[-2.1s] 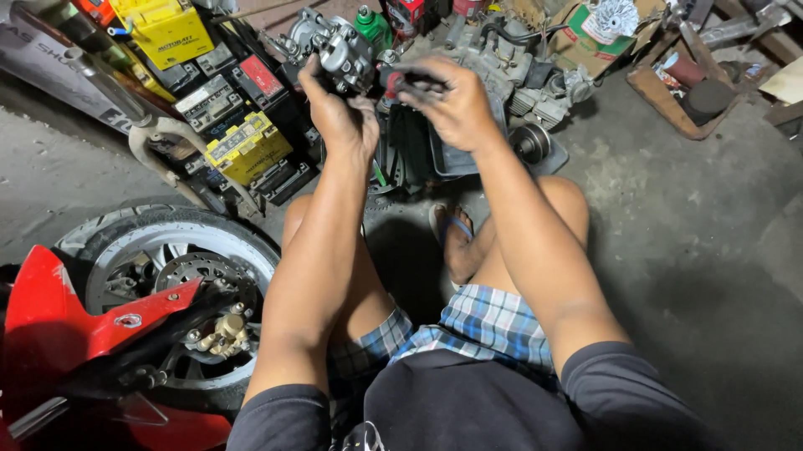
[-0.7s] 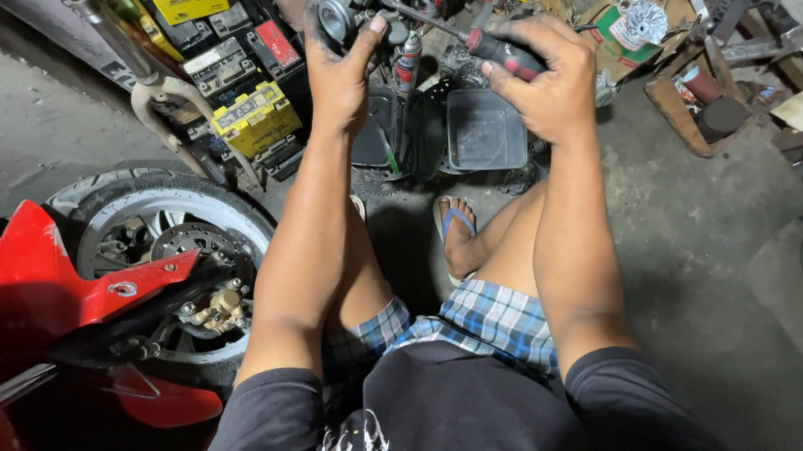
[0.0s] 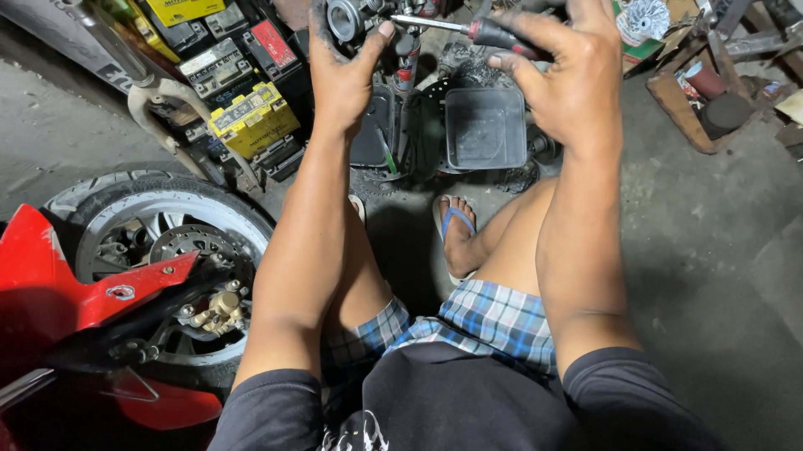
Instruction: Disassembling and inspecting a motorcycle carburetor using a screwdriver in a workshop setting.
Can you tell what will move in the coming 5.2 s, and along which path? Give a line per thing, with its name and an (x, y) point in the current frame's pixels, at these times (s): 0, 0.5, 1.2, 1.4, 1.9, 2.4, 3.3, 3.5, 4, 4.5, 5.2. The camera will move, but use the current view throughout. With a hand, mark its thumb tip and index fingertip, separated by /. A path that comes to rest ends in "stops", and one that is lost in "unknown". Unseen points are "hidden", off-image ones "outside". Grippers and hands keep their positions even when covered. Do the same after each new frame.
silver carburetor with black cap: (359, 15) (355, 14) (371, 16) (371, 17) (372, 17) (378, 17) (385, 16) (383, 15) (386, 14) (380, 4) outside
red and black screwdriver: (483, 33) (482, 26) (495, 24) (495, 25) (495, 27) (498, 31) (500, 39) (499, 37) (505, 32) (503, 34) (495, 33)
left hand: (386, 32)/outside (373, 27)/(360, 7) (393, 40)/outside (394, 39)/outside (391, 41)/outside (397, 43)/outside (402, 48)/outside (401, 50)/outside (405, 49)/outside (403, 45)/outside (398, 39)/outside
right hand: (493, 62)/(501, 13) (493, 54)/(504, 12) (516, 50)/(521, 7) (514, 53)/(520, 9) (510, 57)/(521, 9) (515, 58)/(524, 10) (522, 67)/(526, 19) (535, 61)/outside (554, 31)/outside (571, 1)/(568, 12) (538, 51)/(560, 11)

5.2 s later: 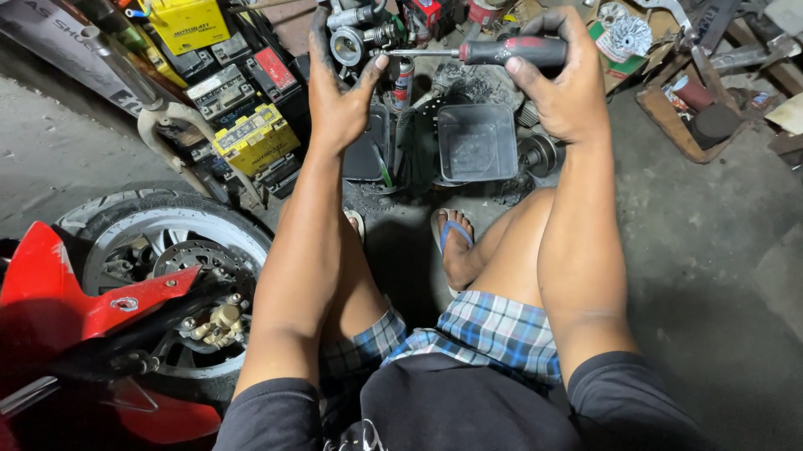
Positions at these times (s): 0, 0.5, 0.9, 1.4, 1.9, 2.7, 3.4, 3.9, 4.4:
silver carburetor with black cap: (360, 25) (361, 22) (360, 24) (359, 25) (359, 24) (360, 37) (356, 34) (368, 38) (370, 38)
left hand: (384, 60)/(331, 13) (386, 64)/(328, 23) (385, 62)/(330, 13) (382, 62)/(332, 17) (383, 64)/(319, 29) (383, 62)/(325, 17) (379, 61)/(319, 22) (376, 73)/(331, 22) (377, 76)/(337, 25)
right hand: (512, 67)/(529, 32) (519, 50)/(531, 50) (526, 44)/(524, 62) (518, 62)/(532, 33) (518, 52)/(527, 52) (512, 71)/(531, 39) (523, 48)/(524, 60) (519, 73)/(539, 29) (525, 68)/(542, 28)

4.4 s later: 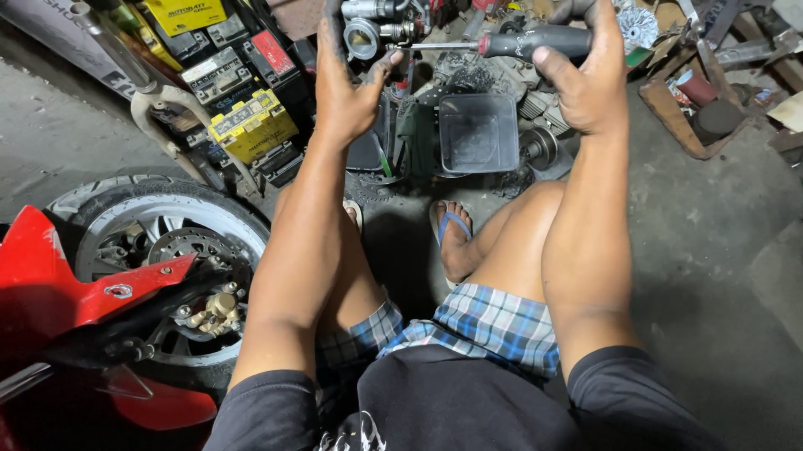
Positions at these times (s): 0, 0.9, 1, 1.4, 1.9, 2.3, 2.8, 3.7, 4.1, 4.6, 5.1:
red and black screwdriver: (491, 45) (497, 54) (500, 53) (494, 58) (493, 60) (490, 57) (496, 55) (492, 57) (490, 59) (483, 74) (490, 72)
right hand: (537, 58)/(557, 16) (545, 63)/(555, 33) (558, 39)/(554, 47) (540, 60)/(543, 50) (551, 46)/(541, 69) (536, 59)/(538, 65) (535, 83)/(556, 39) (548, 64)/(555, 35) (538, 73)/(555, 44) (526, 85)/(535, 69) (541, 69)/(544, 78)

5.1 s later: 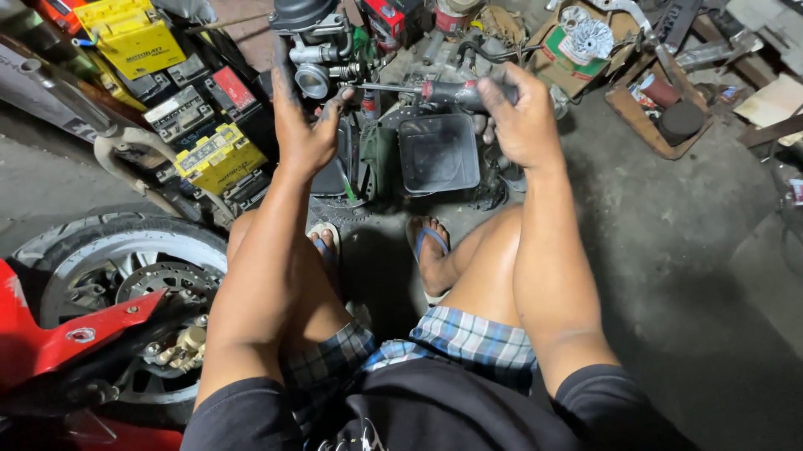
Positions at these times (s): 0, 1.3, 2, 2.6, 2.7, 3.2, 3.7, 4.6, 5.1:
silver carburetor with black cap: (319, 45) (308, 54) (321, 70) (314, 79) (315, 79) (320, 78) (320, 80) (320, 83) (316, 92)
red and black screwdriver: (433, 91) (427, 102) (433, 106) (425, 107) (425, 107) (429, 111) (433, 114) (437, 118) (433, 148)
left hand: (334, 100)/(290, 57) (325, 111)/(281, 61) (334, 128)/(288, 75) (337, 128)/(284, 81) (338, 126)/(284, 79) (338, 129)/(287, 79) (352, 124)/(290, 81) (356, 130)/(286, 87) (335, 152)/(281, 102)
right hand: (478, 85)/(484, 92) (474, 111)/(476, 88) (476, 104)/(480, 92) (460, 107)/(466, 86) (461, 109)/(469, 87) (467, 121)/(472, 91) (464, 118)/(470, 96) (470, 120)/(474, 98) (465, 173)/(457, 141)

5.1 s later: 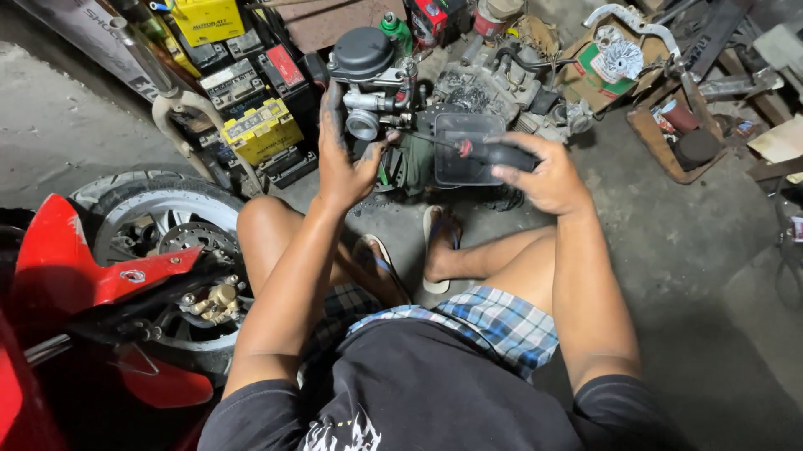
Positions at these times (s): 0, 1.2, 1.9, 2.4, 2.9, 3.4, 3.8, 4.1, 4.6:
silver carburetor with black cap: (370, 83) (367, 56) (365, 76) (367, 81) (360, 86) (368, 89) (377, 84) (385, 82) (418, 59)
red and black screwdriver: (470, 149) (485, 153) (464, 128) (460, 131) (455, 134) hidden hidden hidden hidden
left hand: (377, 141)/(338, 88) (389, 107)/(336, 52) (391, 93)/(361, 72) (386, 97)/(361, 82) (376, 93)/(351, 79) (388, 102)/(360, 81) (387, 116)/(361, 70) (390, 125)/(365, 64) (339, 71)/(365, 68)
right hand: (497, 178)/(495, 146) (490, 168)/(486, 156) (459, 147)/(472, 142) (454, 149)/(465, 146) (456, 146)/(472, 143) (438, 104)/(437, 87) (396, 111)/(408, 70) (391, 111)/(405, 66) (428, 85)/(445, 50)

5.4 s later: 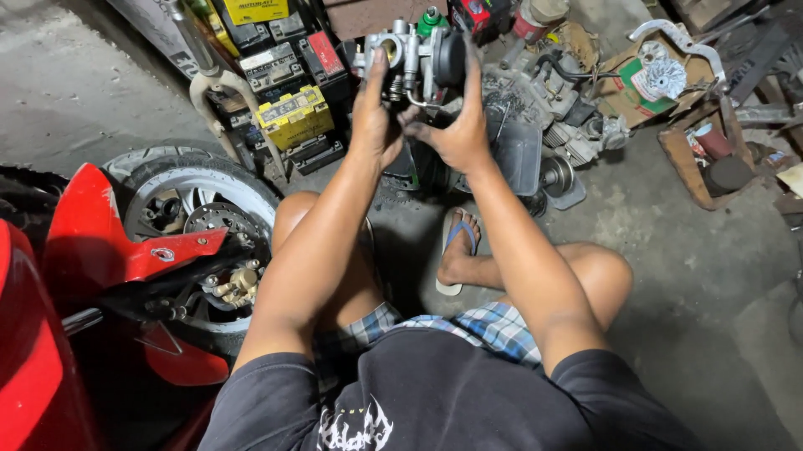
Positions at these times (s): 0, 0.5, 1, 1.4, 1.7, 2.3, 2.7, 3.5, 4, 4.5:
silver carburetor with black cap: (409, 63) (364, 52) (371, 59) (382, 69) (383, 66) (372, 47) (375, 49) (385, 63) (387, 69) (392, 71)
green-handled brush: (413, 173) (413, 173) (420, 158) (427, 145) (431, 137) (463, 119) (468, 60) (451, 62) (435, 65) (441, 78)
left hand: (379, 58)/(401, 54) (339, 50)/(361, 46) (345, 48)/(368, 38) (362, 53)/(380, 50) (365, 55)/(382, 53) (374, 60)/(351, 42) (394, 79)/(352, 40) (406, 92)/(356, 43) (409, 95)/(358, 46) (411, 99)/(362, 46)
right hand: (396, 132)/(462, 40) (417, 154)/(433, 139) (420, 173)/(427, 158) (421, 168)/(427, 144) (429, 157)/(432, 149) (462, 120)/(466, 122) (483, 77)/(485, 86) (466, 73)/(474, 68) (451, 76)/(462, 77) (457, 84)/(467, 76)

